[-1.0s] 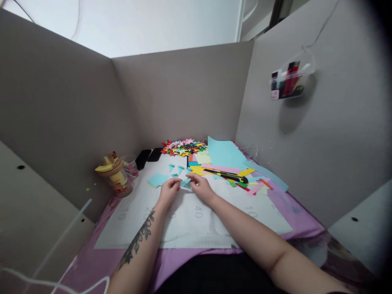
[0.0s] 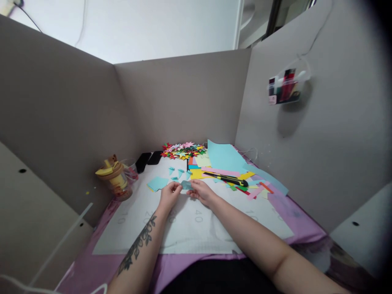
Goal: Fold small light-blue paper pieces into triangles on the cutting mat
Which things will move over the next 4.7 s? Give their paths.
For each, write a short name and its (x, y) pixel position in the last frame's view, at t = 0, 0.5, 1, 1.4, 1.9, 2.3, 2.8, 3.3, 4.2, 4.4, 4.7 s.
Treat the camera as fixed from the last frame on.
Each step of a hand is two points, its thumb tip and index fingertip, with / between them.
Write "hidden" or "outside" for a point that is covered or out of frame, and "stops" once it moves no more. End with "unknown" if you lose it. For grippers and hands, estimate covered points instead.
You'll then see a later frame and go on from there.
left hand: (181, 187)/(181, 189) (185, 188)/(185, 188) (185, 189)/(186, 190) (185, 190)/(185, 191) (185, 187)/(185, 191) (183, 186)/(183, 188) (186, 187)/(185, 187) (183, 186)/(184, 187) (185, 187)/(185, 189) (186, 191)/(186, 185) (188, 194)/(186, 181)

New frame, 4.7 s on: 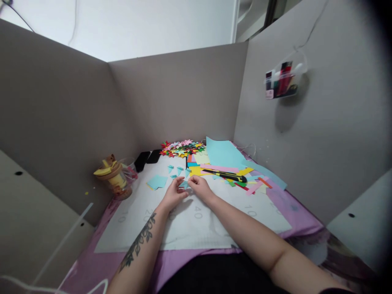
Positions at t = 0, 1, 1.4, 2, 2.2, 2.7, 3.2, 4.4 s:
light-blue folded paper triangle: (184, 185) (183, 189) (182, 186) (177, 188) (180, 185) (181, 173) (184, 175) (184, 175)
light-blue paper square: (157, 181) (157, 181) (157, 181) (157, 181) (157, 181) (157, 181) (157, 180) (176, 188)
left hand: (187, 191)/(185, 179) (183, 185)/(184, 185) (177, 181)/(177, 181) (179, 183)/(179, 188) (164, 178)/(166, 181) (151, 180)/(152, 180) (160, 185)/(158, 187) (176, 186)/(177, 188)
right hand: (189, 183)/(189, 185) (186, 186)/(186, 184) (188, 185)/(189, 182) (188, 185)/(190, 180) (196, 178)/(197, 175) (199, 172)/(196, 171) (199, 178)/(193, 175) (186, 188)/(184, 188)

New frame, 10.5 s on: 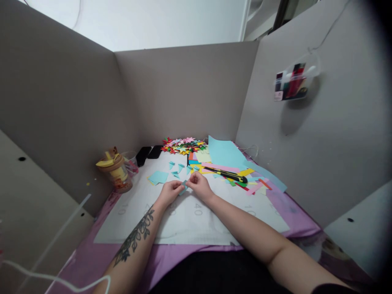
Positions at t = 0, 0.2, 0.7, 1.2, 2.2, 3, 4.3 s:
light-blue paper square: (185, 185) (185, 185) (185, 183) (184, 184) (183, 188) (182, 186) (173, 177)
left hand: (185, 187)/(185, 187) (185, 187)/(184, 188) (183, 184)/(183, 186) (184, 185)/(183, 188) (182, 184)/(182, 185) (180, 183)/(182, 184) (167, 176)/(168, 179)
right hand: (186, 182)/(191, 181) (186, 183)/(191, 181) (184, 186)/(186, 184) (188, 180)/(189, 183) (184, 186)/(183, 189) (185, 184)/(182, 185) (190, 178)/(188, 181)

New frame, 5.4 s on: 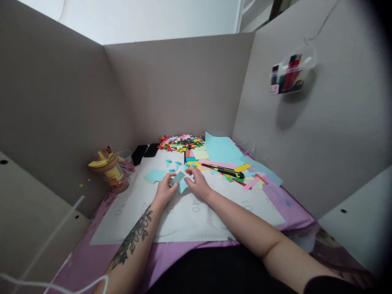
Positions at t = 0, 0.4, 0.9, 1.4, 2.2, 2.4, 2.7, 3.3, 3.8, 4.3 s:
left hand: (177, 183)/(177, 176) (174, 184)/(173, 174) (178, 192)/(186, 194) (182, 195)/(189, 196) (182, 194)/(188, 194) (183, 195)/(188, 196) (183, 195)/(188, 196) (182, 194)/(188, 195) (178, 192)/(183, 191) (182, 189)/(183, 192)
right hand: (187, 179)/(184, 176) (183, 187)/(181, 191) (191, 189)/(189, 192) (190, 185)/(190, 188) (189, 185)/(189, 187) (189, 185)/(189, 187) (188, 186)/(189, 185) (195, 185)/(189, 187) (194, 188)/(187, 192) (193, 191)/(187, 195)

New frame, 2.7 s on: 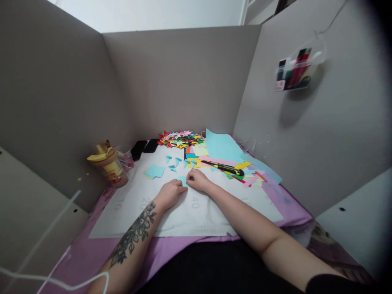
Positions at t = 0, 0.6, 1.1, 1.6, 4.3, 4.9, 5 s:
left hand: (182, 191)/(187, 192) (181, 190)/(188, 191) (178, 187)/(183, 187) (181, 185)/(182, 188) (179, 182)/(179, 183) (178, 179)/(179, 181) (178, 179)/(179, 177)
right hand: (187, 182)/(188, 181) (194, 181)/(188, 183) (193, 184)/(186, 188) (193, 188)/(186, 191) (185, 181)/(178, 182) (187, 179)/(182, 179) (186, 179)/(184, 179)

